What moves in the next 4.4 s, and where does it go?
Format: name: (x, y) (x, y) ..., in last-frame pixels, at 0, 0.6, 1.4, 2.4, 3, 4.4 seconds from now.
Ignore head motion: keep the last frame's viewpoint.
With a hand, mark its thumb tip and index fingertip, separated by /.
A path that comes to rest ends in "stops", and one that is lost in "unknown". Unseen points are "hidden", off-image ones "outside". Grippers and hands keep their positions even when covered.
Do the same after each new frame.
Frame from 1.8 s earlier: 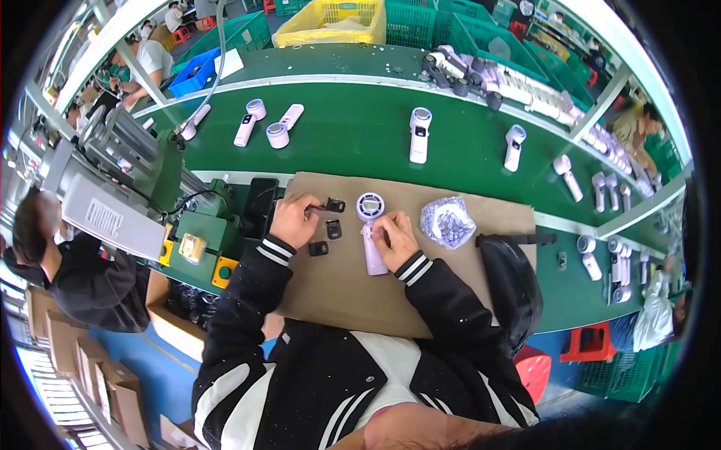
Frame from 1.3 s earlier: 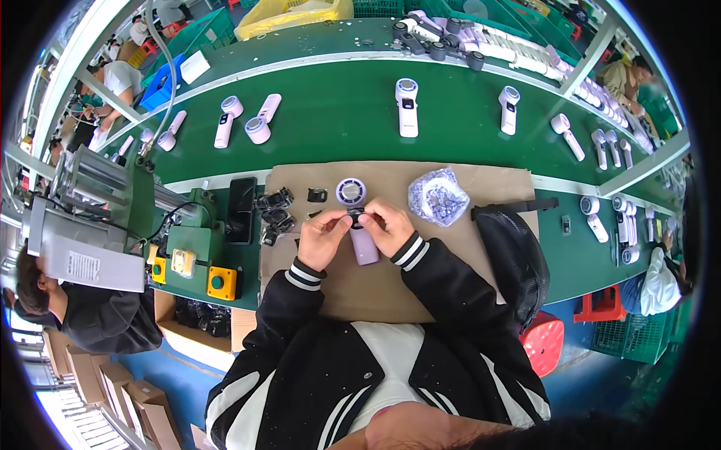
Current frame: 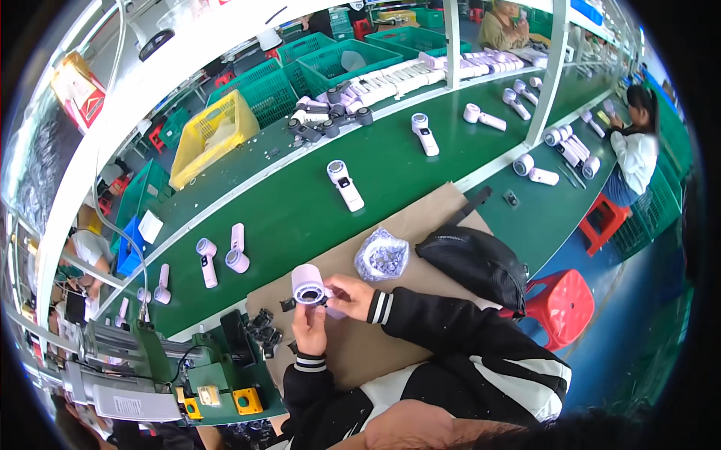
lilac handheld fan: (313, 290) (330, 274) (305, 217) stops
lilac handheld fan: (237, 249) (237, 249) (253, 228) (334, 297) stops
small black plastic panel: hidden hidden (306, 324) (306, 324) (306, 324) (311, 304)
left hand: (322, 309)/(314, 295) (346, 284)/(336, 265) (266, 231)/(251, 224) (310, 286)/(328, 274) (292, 311)/(293, 298) (314, 311)/(308, 298)
right hand: (333, 303)/(324, 290) (353, 279)/(346, 269) (384, 266)/(382, 262) (384, 262)/(387, 260) (370, 246)/(369, 245) (339, 295)/(331, 289)

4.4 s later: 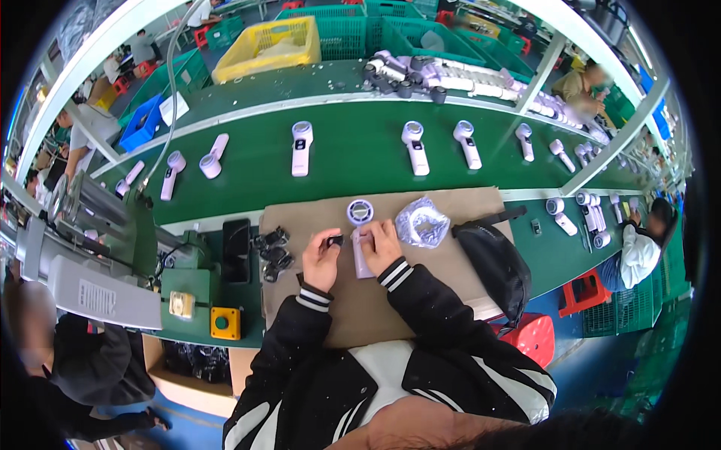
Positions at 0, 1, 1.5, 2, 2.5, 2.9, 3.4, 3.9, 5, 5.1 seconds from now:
lilac handheld fan: (362, 238) (362, 238) (362, 238) (359, 245) (362, 229) (371, 221) (348, 202) (326, 154) (397, 148) (397, 148)
lilac handheld fan: (213, 156) (213, 156) (213, 156) (213, 156) (213, 156) (213, 156) (213, 156) (213, 156) (351, 254) (348, 258)
small black plastic panel: (335, 241) (354, 232) (369, 226) (358, 244) (356, 232) hidden hidden hidden hidden hidden
left hand: (334, 249)/(334, 233) (345, 238)/(344, 233) (352, 245)/(351, 239) (351, 244)/(346, 238) (354, 244)/(350, 229) (360, 244)/(357, 228) (341, 209)/(340, 204) (316, 155)/(310, 148) (325, 240)/(341, 234) (332, 249)/(348, 244)
right hand: (363, 243)/(360, 234) (367, 232)/(367, 231) (378, 228)/(378, 231) (370, 243)/(373, 242) (364, 238)/(363, 225) (367, 240)/(366, 220) (381, 221)/(380, 202) (400, 236)/(402, 233) (409, 203)/(410, 202) (404, 208)/(404, 206)

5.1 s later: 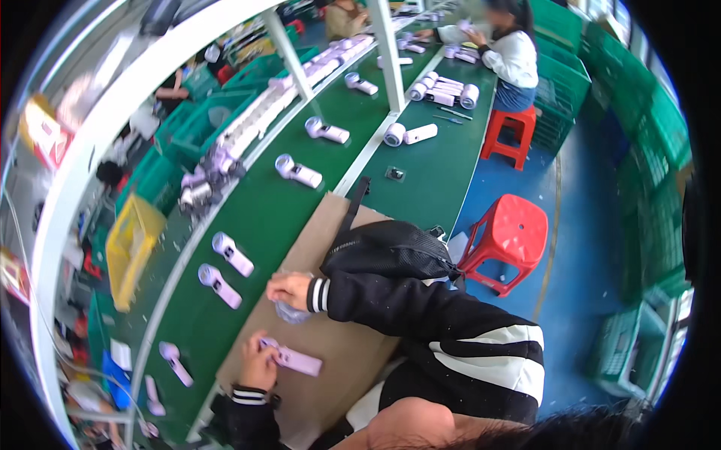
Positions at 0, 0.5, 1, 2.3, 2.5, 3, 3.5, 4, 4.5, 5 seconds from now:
lilac handheld fan: (288, 358) (296, 347) (296, 347) (296, 347) (296, 347) (297, 342) (280, 332) (277, 325) (272, 332) (279, 339)
small black plastic panel: (272, 381) (270, 378) (269, 371) (255, 346) (257, 349) (275, 351) (265, 346) hidden hidden hidden
left hand: (272, 363)/(275, 352) (277, 387)/(261, 376) (273, 376)/(266, 368) (260, 353)/(247, 344) (261, 355)/(246, 347) (271, 357)/(267, 357) (267, 351)/(260, 342) (269, 352)/(253, 342) (269, 359)/(254, 347) (267, 358)/(257, 353)
right hand: (278, 295)/(275, 295) (293, 339)/(286, 342) (292, 353)/(287, 356) (271, 342)/(269, 342) (271, 346)/(271, 345) (287, 349)/(286, 344) (278, 346)/(263, 334) (276, 345)/(263, 336) (274, 348)/(266, 343) (274, 354)/(259, 343)

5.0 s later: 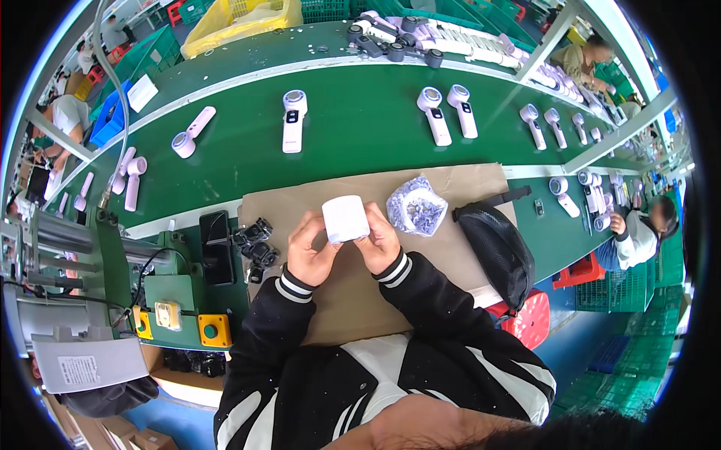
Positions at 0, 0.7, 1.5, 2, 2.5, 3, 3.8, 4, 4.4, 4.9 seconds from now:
lilac handheld fan: (345, 222) (370, 133) (393, 106) stops
lilac handheld fan: (463, 111) (463, 111) (463, 111) (463, 111) (514, 111) (536, 136) (584, 203) (580, 204) (599, 217) (599, 217)
lilac handheld fan: (293, 121) (293, 121) (293, 121) (293, 121) (293, 121) (355, 109) (363, 107) (370, 110) (558, 163) (610, 201)
left hand: (339, 235)/(336, 222) (354, 239)/(339, 205) (363, 261)/(364, 233) (354, 255)/(356, 235) (349, 239)/(352, 223) (343, 129)/(329, 106) (349, 124)/(337, 101) (354, 125)/(343, 101) (489, 173)/(498, 134) (474, 244)/(481, 214)
right hand: (348, 236)/(347, 215) (364, 144)/(374, 133) (318, 141)/(323, 114) (415, 98)/(428, 80) (485, 127)/(485, 110) (519, 143)/(523, 123) (577, 218)/(583, 211) (571, 220)/(578, 211) (553, 217)/(547, 197) (578, 197)/(586, 188)

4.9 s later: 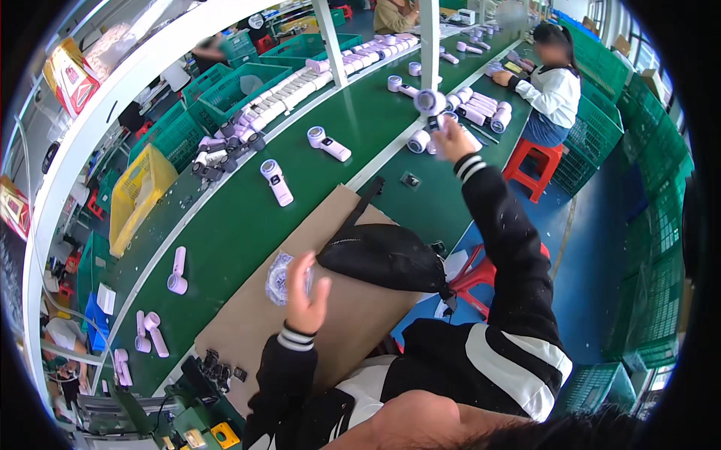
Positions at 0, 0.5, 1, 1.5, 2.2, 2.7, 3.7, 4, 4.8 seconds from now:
lilac handheld fan: (436, 116) (454, 121) (454, 127) hidden hidden hidden hidden hidden hidden
lilac handheld fan: (178, 270) (178, 270) (178, 270) (178, 270) (201, 248) (263, 332) (254, 339) stops
small black plastic panel: hidden hidden hidden hidden hidden hidden (231, 349) (237, 337) (254, 333)
left hand: (326, 281)/(313, 256) (243, 349)/(238, 341) (242, 354)/(237, 348) (238, 324)/(234, 305) (206, 267)/(194, 255) (240, 329)/(249, 313) (231, 353)/(222, 338) (243, 340)/(229, 327) (250, 341)/(241, 331)
right hand: (434, 135)/(437, 119) (455, 131)/(455, 123) (453, 140)/(453, 134) (351, 192)/(341, 190) (300, 272)/(299, 265) (293, 271)/(292, 269) (260, 329)/(259, 331) (262, 333)/(256, 334) (267, 332)/(263, 328)

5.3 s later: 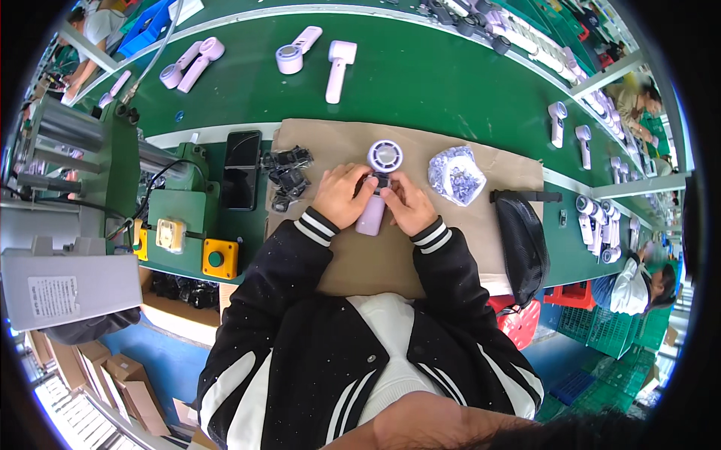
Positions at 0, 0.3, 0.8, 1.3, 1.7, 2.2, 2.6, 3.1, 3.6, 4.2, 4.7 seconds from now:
lilac handheld fan: (377, 187) (393, 170) (394, 163) (389, 174) (377, 162) (355, 142) (368, 145) (388, 140) (387, 150) (425, 146) (528, 116)
small black plastic panel: (381, 180) (393, 175) (389, 178) hidden hidden hidden hidden (386, 160) (386, 154) hidden hidden
left hand: (372, 182)/(370, 171) (378, 185)/(381, 163) (378, 187)/(381, 162) (379, 196)/(380, 177) (368, 187)/(369, 171) (352, 171)/(348, 153) (360, 172)/(363, 156) (377, 159)/(375, 138) (389, 166)/(383, 137) (397, 182)/(388, 142) (402, 199)/(405, 163)
right hand: (386, 198)/(388, 181) (393, 186)/(396, 167) (393, 187)/(395, 165) (388, 196)/(388, 180) (376, 187)/(375, 171) (359, 171)/(358, 158) (369, 170)/(369, 157) (399, 156)/(401, 134) (390, 180)/(393, 158) (424, 176)/(428, 154) (526, 128)/(532, 123)

